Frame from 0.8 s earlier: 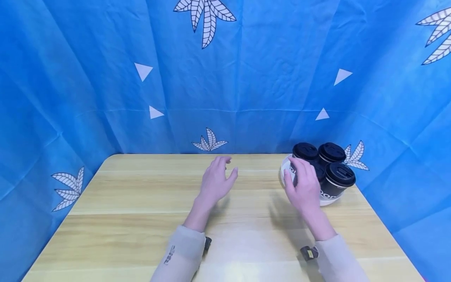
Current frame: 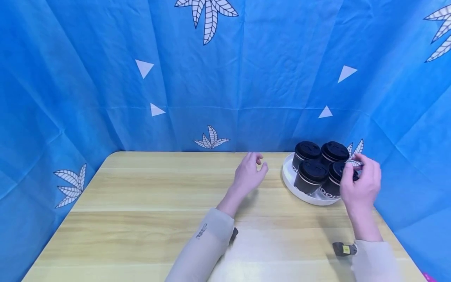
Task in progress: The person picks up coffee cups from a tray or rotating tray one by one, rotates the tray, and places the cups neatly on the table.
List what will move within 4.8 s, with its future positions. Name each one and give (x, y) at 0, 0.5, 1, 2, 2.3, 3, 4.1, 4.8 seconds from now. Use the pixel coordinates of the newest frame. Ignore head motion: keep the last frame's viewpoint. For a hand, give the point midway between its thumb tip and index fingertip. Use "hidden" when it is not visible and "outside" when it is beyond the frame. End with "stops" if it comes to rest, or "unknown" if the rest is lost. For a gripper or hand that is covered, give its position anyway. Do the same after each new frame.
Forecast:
white round tray: (315, 180) (315, 180) (316, 180) (314, 179) (306, 178) (278, 175) (233, 179) (230, 180)
black lidded coffee cup: (310, 177) (310, 177) (310, 177) (307, 175) (299, 174) (270, 173) (222, 177) (217, 179)
black lidded coffee cup: (336, 179) (336, 179) (336, 179) (336, 179) (327, 177) (297, 174) (250, 176) (246, 178)
black lidded coffee cup: (305, 154) (305, 154) (305, 154) (303, 153) (295, 151) (267, 150) (222, 152) (219, 154)
black lidded coffee cup: (333, 154) (333, 154) (333, 154) (331, 153) (323, 152) (293, 148) (249, 150) (246, 151)
left hand: (262, 160) (274, 167) (282, 170) (284, 177) (275, 176) (248, 175) (203, 180) (198, 179)
right hand: (353, 158) (373, 167) (354, 181) (343, 190) unknown

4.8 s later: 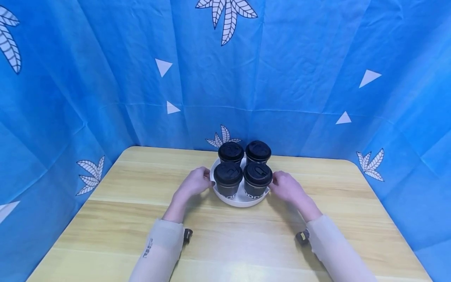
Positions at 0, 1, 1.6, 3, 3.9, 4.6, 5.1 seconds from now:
black lidded coffee cup: (228, 179) (228, 178) (228, 178) (227, 179) (225, 176) (215, 170) (204, 165)
left hand: (209, 179) (205, 161) (212, 167) (224, 177) (222, 174) (212, 169) (200, 164)

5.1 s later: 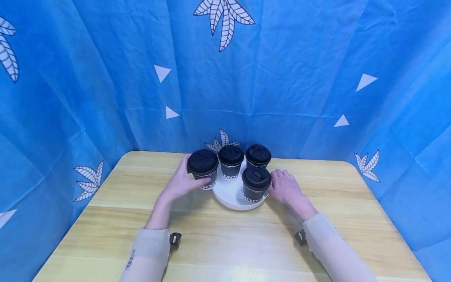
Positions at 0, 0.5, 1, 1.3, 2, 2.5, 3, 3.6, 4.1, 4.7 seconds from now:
black lidded coffee cup: (204, 169) (191, 164) (179, 158) (170, 156) (149, 152) (139, 154) (135, 159) stops
left hand: (200, 168) (186, 162) (173, 157) (165, 154) (143, 150) (132, 152) (128, 156) (128, 158) (125, 156) (129, 148)

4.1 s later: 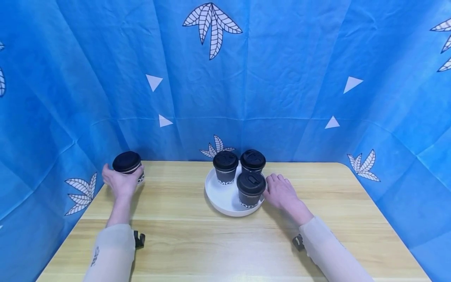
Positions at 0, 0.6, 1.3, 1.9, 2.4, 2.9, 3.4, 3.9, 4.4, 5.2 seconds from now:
black lidded coffee cup: (251, 190) (251, 190) (251, 190) (251, 190) (251, 190) (250, 189) (248, 189) (245, 189) (243, 190) (240, 190)
black lidded coffee cup: (252, 162) (252, 162) (252, 162) (252, 162) (252, 162) (253, 162) (254, 163) (255, 164) (256, 166) (258, 170)
left hand: (119, 165) (122, 157) (155, 159) (189, 168) (202, 182) (204, 189) (204, 188) (204, 183) (204, 180) (205, 176)

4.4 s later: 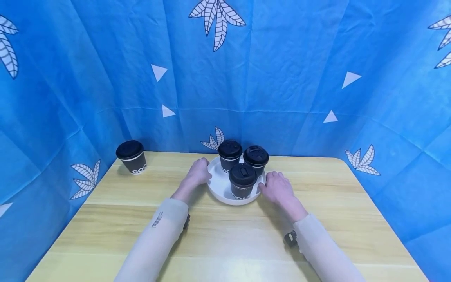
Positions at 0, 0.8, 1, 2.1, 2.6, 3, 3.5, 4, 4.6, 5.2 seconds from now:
black lidded coffee cup: (242, 182) (240, 182) (239, 182) (234, 182) (232, 182) (231, 181) (229, 181) (228, 180) (225, 179) (222, 177)
black lidded coffee cup: (230, 156) (232, 154) (232, 154) (235, 153) (236, 153) (237, 152) (238, 152) (239, 152) (242, 152) (244, 153)
black lidded coffee cup: (256, 159) (257, 163) (257, 163) (257, 167) (257, 168) (257, 170) (256, 171) (256, 173) (254, 175) (252, 177)

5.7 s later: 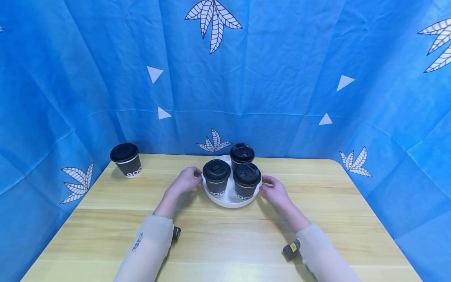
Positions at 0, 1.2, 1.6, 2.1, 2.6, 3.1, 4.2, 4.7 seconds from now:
black lidded coffee cup: (216, 178) (214, 173) (213, 171) stops
black lidded coffee cup: (242, 156) (246, 159) (246, 160) (247, 161) stops
black lidded coffee cup: (246, 180) (240, 184) (237, 184) (236, 184) stops
left hand: (198, 177) (197, 175) (196, 174) (198, 180) (200, 180) (201, 180) (204, 169) (209, 169)

